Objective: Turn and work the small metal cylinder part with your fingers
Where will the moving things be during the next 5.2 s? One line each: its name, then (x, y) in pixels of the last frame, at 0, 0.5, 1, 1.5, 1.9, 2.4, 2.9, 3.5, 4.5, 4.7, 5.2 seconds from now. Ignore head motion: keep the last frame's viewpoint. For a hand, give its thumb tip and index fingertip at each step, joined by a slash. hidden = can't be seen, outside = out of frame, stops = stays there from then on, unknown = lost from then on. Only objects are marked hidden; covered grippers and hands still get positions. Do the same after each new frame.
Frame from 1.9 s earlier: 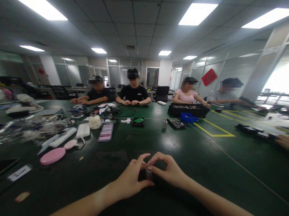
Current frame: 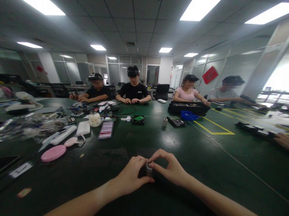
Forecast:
small silver metal cylinder: (149, 170) (150, 169) (150, 170) (151, 169) (150, 169) (150, 168) (149, 168) (146, 145) (143, 130) stops
left hand: (153, 182)/(153, 165) (153, 183)/(154, 165) (153, 182)/(152, 166) (153, 183)/(153, 166) (153, 182)/(154, 165) (153, 181)/(151, 167) (152, 179)/(152, 166) (148, 155)/(146, 149) (142, 136)/(144, 134) stops
right hand: (151, 164)/(151, 162) (154, 159)/(152, 154) (151, 163)/(150, 163) (153, 154)/(155, 152) (157, 160)/(156, 156) (155, 156)/(155, 154) (150, 164)/(151, 161) (145, 144)/(145, 142) (142, 129)/(142, 127) (143, 127)/(143, 126) (145, 123)/(143, 125)

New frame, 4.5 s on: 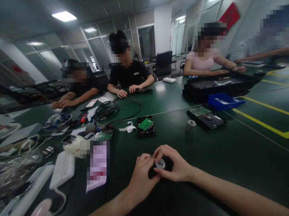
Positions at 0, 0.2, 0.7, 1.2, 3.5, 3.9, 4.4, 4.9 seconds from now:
small silver metal cylinder: (159, 166) (161, 166) (161, 163) (160, 163) (160, 163) (157, 159) stops
left hand: (159, 172)/(161, 168) (161, 172)/(162, 165) (162, 172)/(163, 162) (161, 171)/(163, 161) (161, 169)/(161, 160) (155, 169)/(154, 151) (157, 160)/(160, 158) (158, 153)/(159, 157)
right hand: (157, 170)/(157, 164) (159, 166)/(158, 163) (163, 163)/(158, 160) (162, 161)/(160, 159) (160, 159)/(158, 161) (161, 167)/(155, 149) (159, 169)/(151, 157) (160, 169)/(152, 160)

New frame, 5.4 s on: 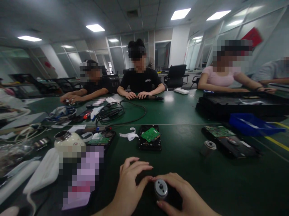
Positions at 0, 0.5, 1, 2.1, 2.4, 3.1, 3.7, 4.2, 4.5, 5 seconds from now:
left hand: (147, 175)/(153, 169) (146, 173)/(148, 172) (161, 191)/(155, 184) (160, 188)/(167, 184) (161, 190)/(163, 184) (158, 191)/(162, 181) (156, 192)/(164, 182) (160, 184)/(161, 185) (164, 187)/(160, 187) (164, 196)/(166, 184)
right hand: (161, 203)/(152, 182) (161, 204)/(153, 183) (161, 204)/(152, 186) (162, 203)/(152, 187) (161, 203)/(152, 187) (162, 204)/(153, 187) (162, 204)/(154, 189) (160, 207)/(153, 191) (161, 208)/(153, 193) (159, 206)/(153, 191)

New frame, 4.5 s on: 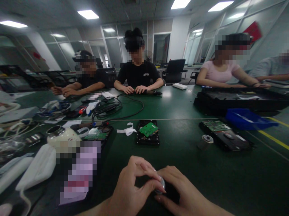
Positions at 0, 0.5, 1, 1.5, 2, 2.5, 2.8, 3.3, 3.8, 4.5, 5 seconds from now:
left hand: (164, 181)/(159, 181) (163, 189)/(165, 177) (147, 160)/(142, 158) (148, 162)/(146, 160) (162, 181)/(157, 174) (154, 183)/(160, 171) (153, 183)/(161, 178) (158, 181)/(158, 180) (150, 165)/(144, 164) (149, 164)/(145, 163) (155, 180)/(161, 180)

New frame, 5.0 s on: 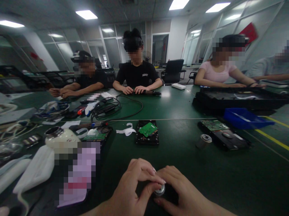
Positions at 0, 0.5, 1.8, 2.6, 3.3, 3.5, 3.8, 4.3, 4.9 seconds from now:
left hand: (154, 180)/(161, 180) (159, 183)/(156, 179) (150, 177)/(150, 186) (157, 178)/(160, 182) (157, 186)/(161, 176) (158, 187)/(160, 170) (156, 185)/(168, 177) (156, 183)/(175, 191) (154, 188)/(164, 189)
right hand: (159, 202)/(151, 187) (159, 201)/(151, 186) (159, 203)/(151, 187) (159, 201)/(153, 188) (158, 202)/(152, 188) (159, 202)/(154, 189) (159, 202)/(151, 185) (158, 200)/(156, 193) (159, 201)/(154, 191)

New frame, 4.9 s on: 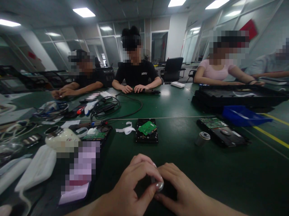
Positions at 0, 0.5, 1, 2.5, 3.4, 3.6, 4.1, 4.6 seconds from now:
left hand: (153, 184)/(162, 185) (153, 187)/(162, 177) (154, 191)/(161, 173) (146, 164)/(150, 152) (158, 179)/(157, 175) (161, 182)/(158, 178) (159, 181)/(160, 174) (156, 179)/(156, 176)
right hand: (158, 197)/(154, 187) (158, 196)/(151, 183) (158, 195)/(151, 180) (158, 198)/(150, 181) (158, 199)/(152, 186) (158, 198)/(151, 184) stops

